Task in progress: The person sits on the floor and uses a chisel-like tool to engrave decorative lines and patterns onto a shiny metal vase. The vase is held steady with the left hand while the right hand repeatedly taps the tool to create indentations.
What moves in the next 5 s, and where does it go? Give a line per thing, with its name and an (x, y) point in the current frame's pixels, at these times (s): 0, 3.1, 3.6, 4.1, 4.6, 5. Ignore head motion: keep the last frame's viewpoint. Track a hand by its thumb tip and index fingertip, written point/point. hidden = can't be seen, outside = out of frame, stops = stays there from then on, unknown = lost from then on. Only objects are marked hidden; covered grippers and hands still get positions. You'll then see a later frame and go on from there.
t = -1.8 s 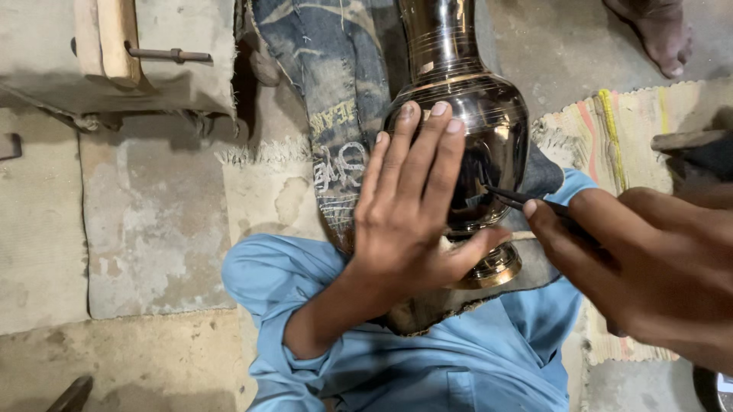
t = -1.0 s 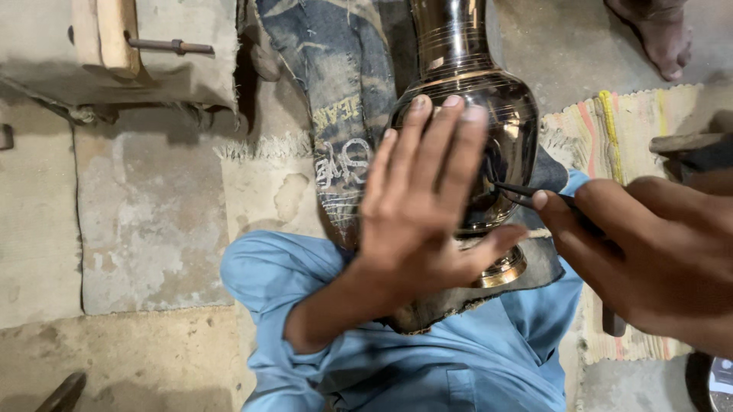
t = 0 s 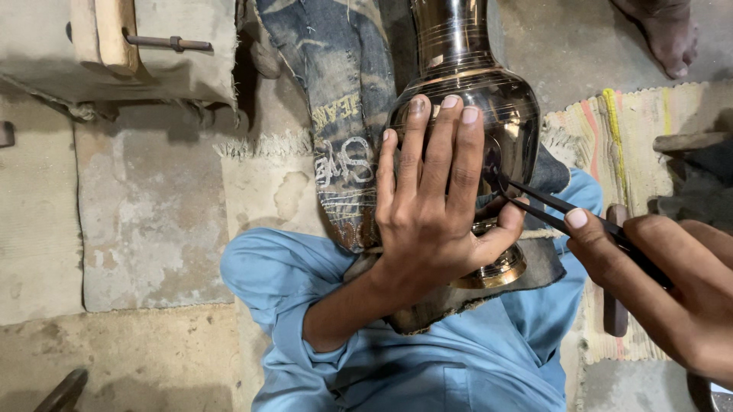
shiny black and brass vase: (472, 121) hidden (478, 113) (467, 115) (455, 118) (451, 119)
dark metal two-pronged divider tool: (589, 224) (554, 207) (555, 233) (568, 220) (561, 217) (557, 188)
right hand: (590, 265)/(565, 213) (607, 267)/(573, 195) (587, 272)/(552, 241) (607, 260)/(549, 214) (595, 252)/(561, 202) (611, 202)/(553, 170)

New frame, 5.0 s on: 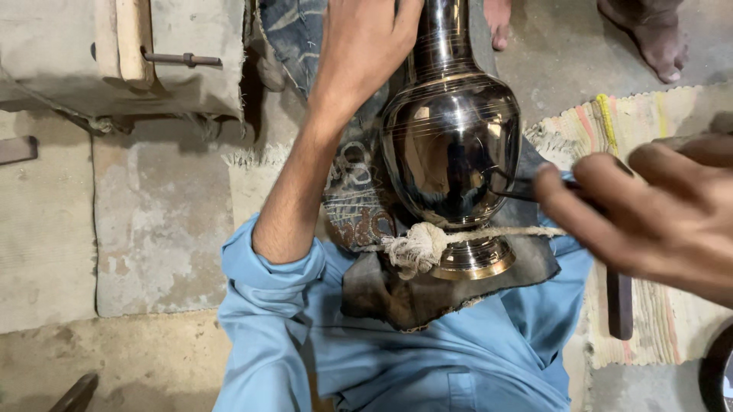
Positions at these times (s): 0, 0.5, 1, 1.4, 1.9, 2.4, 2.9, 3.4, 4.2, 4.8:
shiny black and brass vase: (449, 128) (442, 128) (435, 124) (428, 123) (440, 125) (451, 126) (455, 130) stops
dark metal two-pronged divider tool: (554, 192) (630, 197) (625, 238) (610, 222) (581, 222) (556, 219) (566, 226) (577, 226) (577, 224) (569, 210)
left hand: outside/(405, 8) (405, 27)/outside (434, 33)/(430, 45) (420, 35)/(417, 24) (420, 92)/(366, 9) (490, 192)/(447, 102) (489, 196)/(447, 108) (488, 194)/(444, 108) (488, 195)/(442, 109) (501, 203)/(451, 113)
right hand: (607, 204)/(549, 174) (625, 221)/(630, 162) (610, 261)/(616, 205) (617, 237)/(612, 204) (581, 250)/(592, 202) (570, 257)/(567, 206) (573, 262)/(578, 211) (572, 255)/(584, 203) (575, 255)/(586, 208) (566, 247)/(553, 190)

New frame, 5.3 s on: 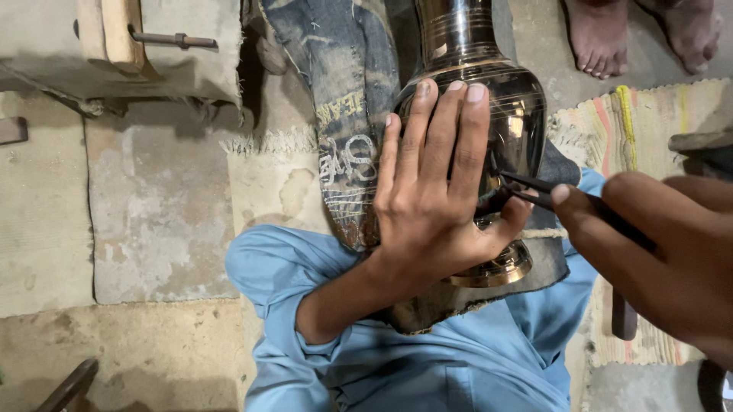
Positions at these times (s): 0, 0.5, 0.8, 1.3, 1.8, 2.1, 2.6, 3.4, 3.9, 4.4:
dark metal two-pronged divider tool: (575, 204) (589, 215) (590, 213) (593, 215) (588, 207) (576, 198) (571, 199) (592, 205) (592, 210) (592, 214)
left hand: (517, 185)/(479, 92) (510, 185)/(469, 90) (509, 191)/(467, 95) (517, 198)/(470, 102) (520, 221)/(465, 98) (506, 223)/(467, 99) (512, 220)/(475, 99) (514, 195)/(473, 94) (507, 192)/(465, 91) (508, 190)/(461, 93)
right hand: (587, 242)/(559, 196) (597, 272)/(570, 211) (586, 242)/(602, 192) (589, 249)/(609, 199) (586, 243)/(600, 198) (566, 240)/(571, 216) (557, 211)/(605, 236) (596, 252)/(573, 206) (599, 259)/(568, 206) (596, 260)/(571, 201)

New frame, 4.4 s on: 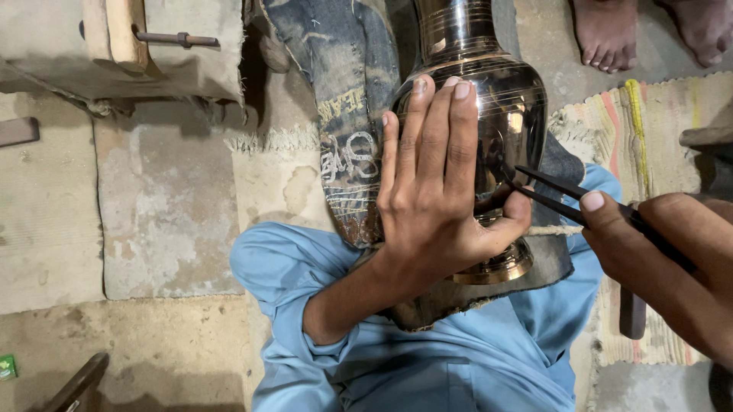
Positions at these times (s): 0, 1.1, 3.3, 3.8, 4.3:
dark metal two-pronged divider tool: (598, 211) (607, 198) (578, 201) (587, 189) (544, 202)
left hand: (512, 186)/(463, 88) (525, 219)/(456, 97) unknown
right hand: (601, 256)/(576, 197) (608, 232)/(616, 176) (583, 222)/(604, 195) (612, 205)/(596, 169) (600, 265)/(569, 205)

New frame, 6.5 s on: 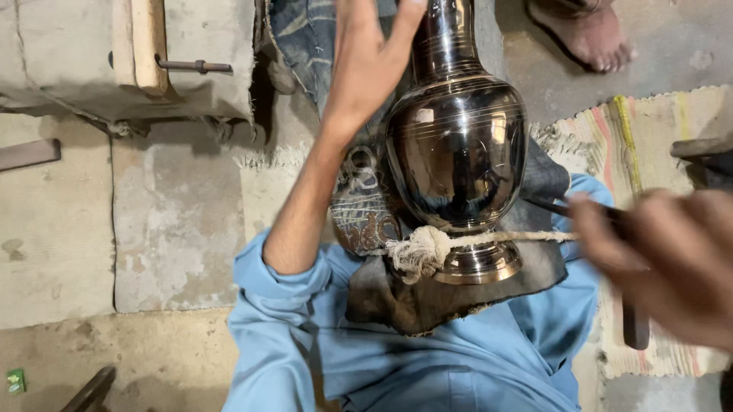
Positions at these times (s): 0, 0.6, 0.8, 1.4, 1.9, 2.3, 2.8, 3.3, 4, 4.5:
shiny black and brass vase: (455, 129) (441, 126) (439, 124) (442, 125) (458, 128) (458, 131) (460, 133) stops
dark metal two-pronged divider tool: (586, 213) (649, 250) (636, 240) (601, 236) (571, 228) (562, 232) (567, 233) (577, 238) stops
left hand: (421, 11)/outside (432, 36)/(427, 37) (444, 33)/(432, 41) (400, 26)/outside (498, 208)/(444, 115) (489, 198)/(436, 114) (491, 202)/(436, 114) (492, 206)/(437, 119) (491, 208)/(434, 122) (507, 224)/(439, 124)
right hand: (609, 246)/(589, 209) (640, 271)/(643, 232) (630, 264)/(634, 226) (605, 271)/(617, 216) (581, 261)/(587, 218) (572, 268)/(577, 226) (574, 270)/(582, 224) (577, 269)/(595, 221) stops

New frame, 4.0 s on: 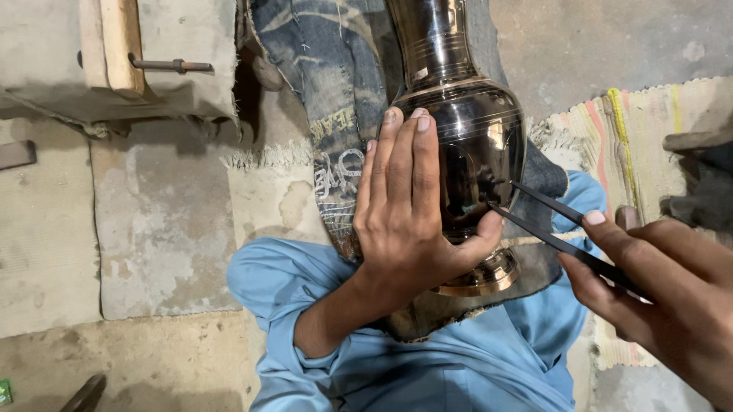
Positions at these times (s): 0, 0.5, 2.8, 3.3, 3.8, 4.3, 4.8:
shiny black and brass vase: (455, 135) (455, 135) hidden (463, 119) (466, 120) (465, 122) (459, 122)
dark metal two-pronged divider tool: (575, 236) (576, 234) (601, 195) (563, 200) (555, 204) (517, 231) (565, 223)
left hand: (486, 206)/(426, 119) (502, 223)/(431, 122) unknown
right hand: (571, 267)/(590, 217) (573, 266)/(589, 215) (618, 233)/(599, 187) (571, 247)/(599, 220) (611, 244)/(564, 174) (532, 278)/(529, 236) (618, 232)/(579, 230)

